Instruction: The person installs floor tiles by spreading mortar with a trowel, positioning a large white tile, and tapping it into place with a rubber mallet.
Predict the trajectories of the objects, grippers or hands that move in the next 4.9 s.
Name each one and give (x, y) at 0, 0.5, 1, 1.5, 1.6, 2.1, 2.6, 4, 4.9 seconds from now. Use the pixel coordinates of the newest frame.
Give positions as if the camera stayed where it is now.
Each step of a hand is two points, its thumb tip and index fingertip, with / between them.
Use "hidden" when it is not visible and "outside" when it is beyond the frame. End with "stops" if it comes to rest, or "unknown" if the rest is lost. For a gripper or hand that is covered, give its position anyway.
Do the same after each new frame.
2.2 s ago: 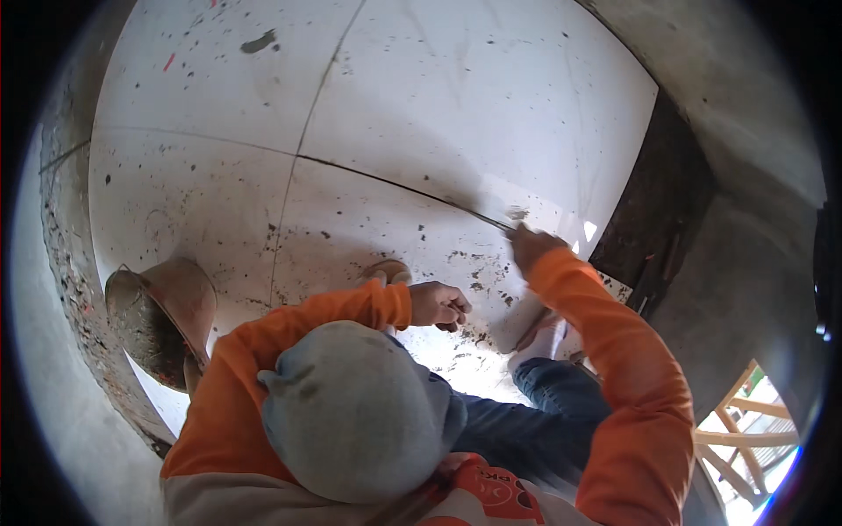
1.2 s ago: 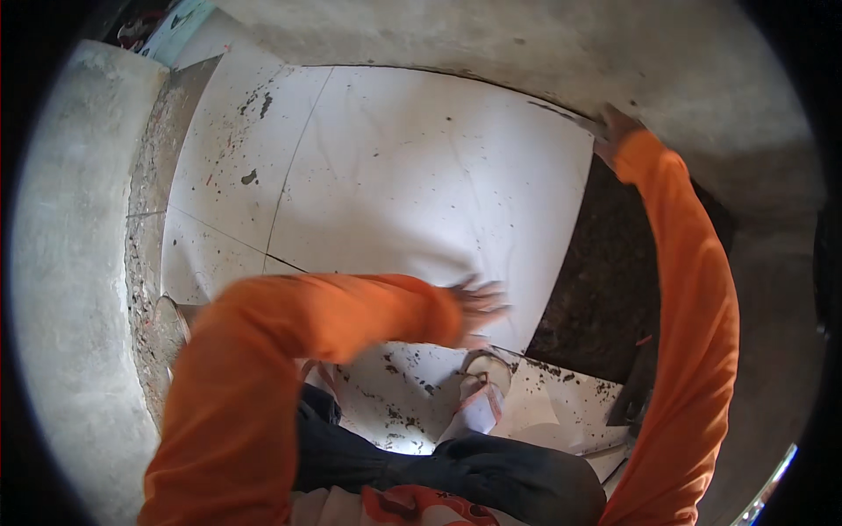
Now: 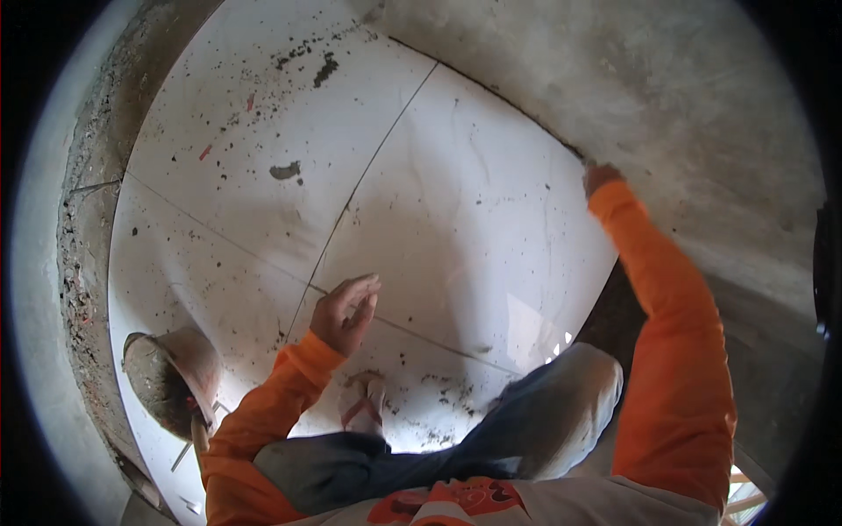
metal scraper with wooden handle: (583, 159) (590, 157) (589, 152) (617, 156) (601, 154) (611, 149) (604, 156) (646, 296) (626, 339)
left hand: (371, 297)/(370, 276) (325, 269)/(325, 257) (279, 291)/(282, 281) (299, 285)/(302, 273) (295, 281)/(300, 271) (269, 277)/(271, 265) (342, 297)/(323, 262) (345, 315)/(330, 282) (449, 492)/(400, 468)
right hand: (593, 163)/(598, 160) (598, 154)/(602, 149) (600, 164)/(602, 156) (618, 170)/(619, 155) (604, 173)/(608, 160) (614, 171)/(619, 159) (607, 164)/(616, 154) (647, 324)/(652, 329) (572, 426)/(589, 429)

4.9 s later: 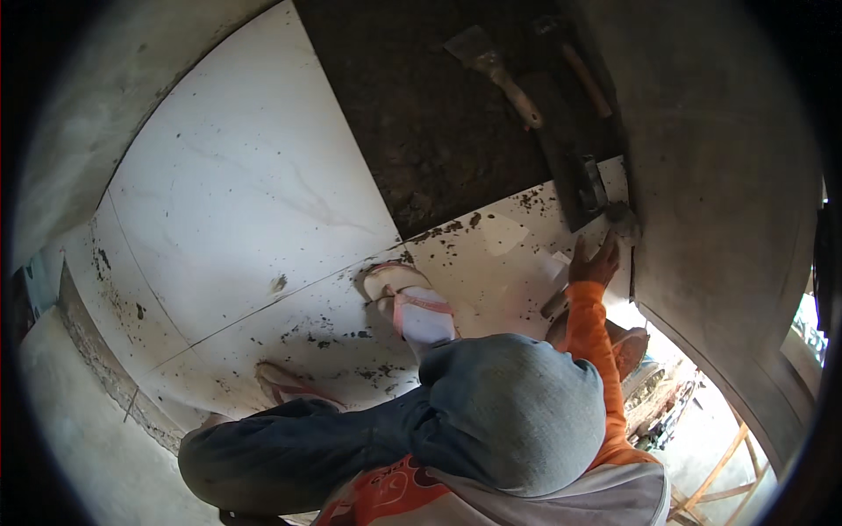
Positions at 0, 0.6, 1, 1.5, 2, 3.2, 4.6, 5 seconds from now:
rubber mallet with wooden handle: (608, 241) (624, 249) (335, 271) (235, 319) (230, 212) (206, 214) (219, 237) (274, 224)
left hand: (184, 456)/(165, 442) (203, 129)/(174, 134) (205, 130)/(175, 133) (203, 129)/(177, 129) (214, 139)/(186, 128) (214, 152)/(191, 137) (223, 181)/(215, 146) (231, 177)/(221, 150)
right hand: (580, 240)/(613, 227) (527, 299)/(534, 287) (403, 271)/(408, 258) (320, 307)/(323, 298) (310, 295)/(311, 278) (299, 279)/(306, 272) (300, 285)/(307, 280) (337, 282)/(347, 277)

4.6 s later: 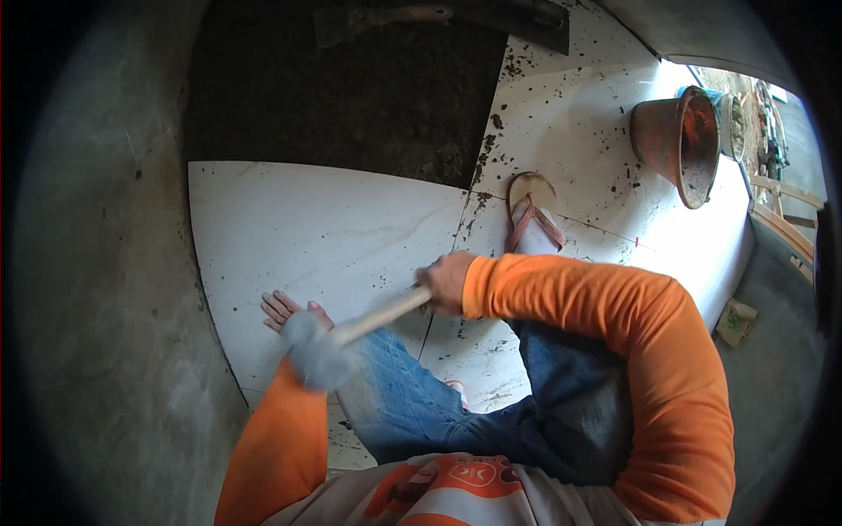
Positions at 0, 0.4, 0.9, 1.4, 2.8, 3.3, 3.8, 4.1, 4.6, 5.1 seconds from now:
rubber mallet with wooden handle: (349, 333) (371, 282) (353, 286) (355, 334) (321, 310) (341, 317) (376, 276) (412, 231) (425, 242) (412, 261)
left hand: (307, 297)/(275, 288) (309, 288)/(281, 284) (304, 297)/(274, 288) (265, 221)/(240, 201) (266, 233)/(238, 215) (261, 233)/(235, 214) (266, 228)/(239, 210) (282, 248)/(250, 234) unknown
right hand: (432, 298)/(433, 288) (454, 267)/(456, 256) (443, 266)/(443, 257) (446, 286)/(441, 274) (408, 284)/(409, 272) (420, 288)/(414, 273) (461, 262)/(459, 247) (496, 237)/(499, 228) (508, 232)/(511, 225) (505, 251)/(507, 239)

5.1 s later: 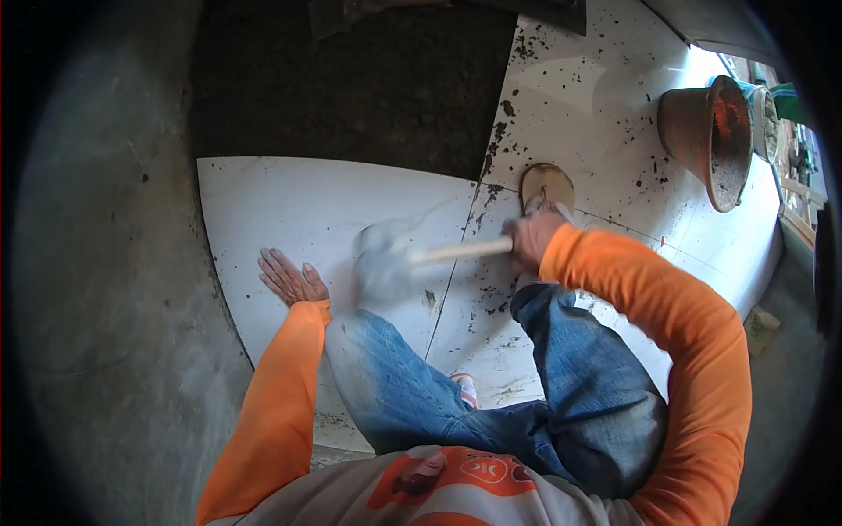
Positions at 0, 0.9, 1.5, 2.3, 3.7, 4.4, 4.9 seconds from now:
rubber mallet with wooden handle: (421, 256) (302, 213) (327, 267) (281, 128) (327, 162) (341, 162) (329, 176)
left hand: (308, 264)/(273, 250) (313, 269)/(278, 258) (311, 304)/(319, 319) (332, 323)/(321, 346) (408, 366)/(421, 384) (294, 354)/(305, 368) (180, 122)/(165, 112)
right hand: (518, 249)/(521, 236) (376, 224)/(394, 214) (378, 287)/(390, 277) (367, 165)/(379, 170) (385, 180)/(405, 177) (396, 184)/(416, 182) (381, 186)/(400, 184)

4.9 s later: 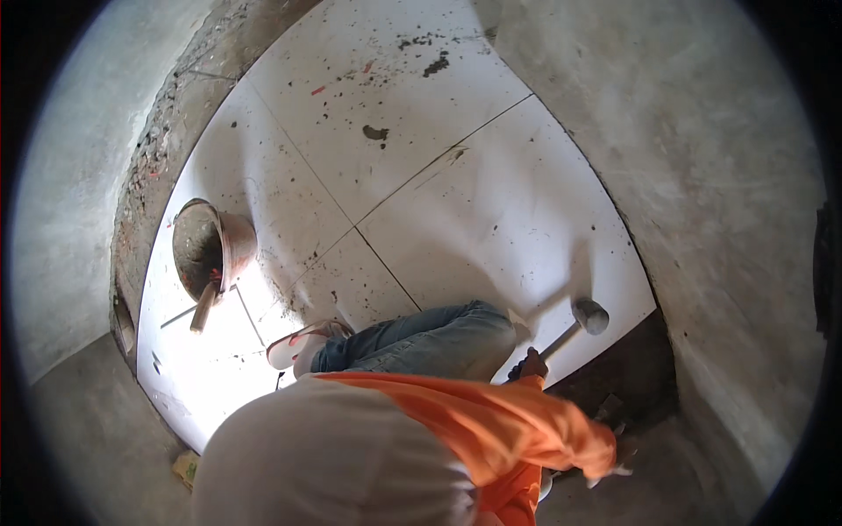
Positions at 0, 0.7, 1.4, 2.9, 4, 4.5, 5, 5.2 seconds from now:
rubber mallet with wooden handle: (571, 331) (691, 401) (608, 277) (611, 306) (562, 279) (588, 283) (585, 273) (589, 288)
left hand: (628, 473)/(635, 467) (334, 294)/(314, 260) (450, 264)/(441, 223) (515, 187)/(509, 155) (514, 182)/(501, 146) (504, 173)/(496, 145) (441, 209)/(423, 176) (431, 212)/(409, 183)
right hand: (540, 348)/(531, 357) (623, 411)/(614, 415) (577, 299)/(573, 318) (583, 300)/(574, 314) (556, 285)/(552, 279) (565, 294)/(570, 297) (560, 293)/(561, 275) (564, 304)/(567, 295)

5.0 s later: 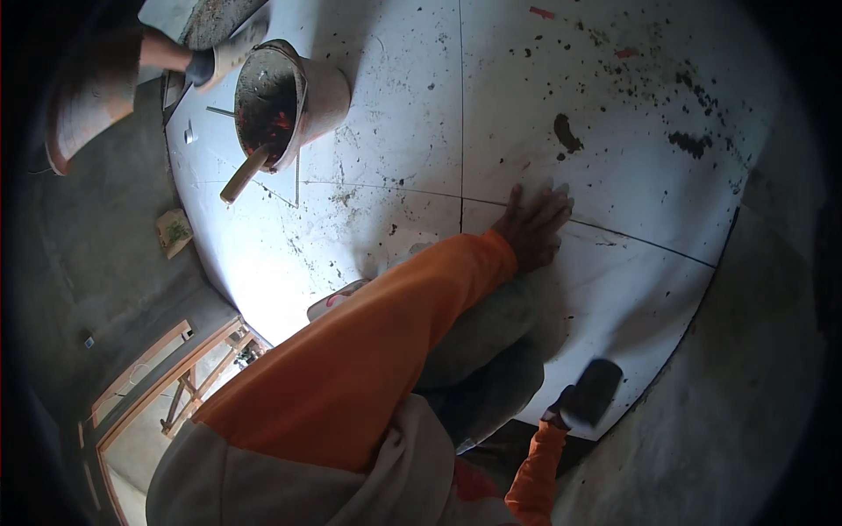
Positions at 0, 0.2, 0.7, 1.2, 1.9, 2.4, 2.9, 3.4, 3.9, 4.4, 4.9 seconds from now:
rubber mallet with wooden handle: (585, 396) (579, 393) (578, 391) (590, 375) (578, 387) (591, 394) (624, 402) (620, 390) (564, 370) (547, 350) (577, 393)
left hand: (551, 248)/(567, 208) (542, 240)/(549, 197) (517, 225)/(507, 180) (457, 169)/(420, 157) (479, 161)/(439, 149) unknown
right hand: (558, 387)/(573, 377) (555, 384)/(565, 379) (550, 380)/(552, 381) (561, 379)/(558, 383) (553, 388)/(548, 391) (555, 390)/(544, 393) (570, 407)/(557, 408) (566, 410)/(545, 408) (528, 407)/(520, 417) (520, 379)/(523, 377) (556, 400)/(548, 402)

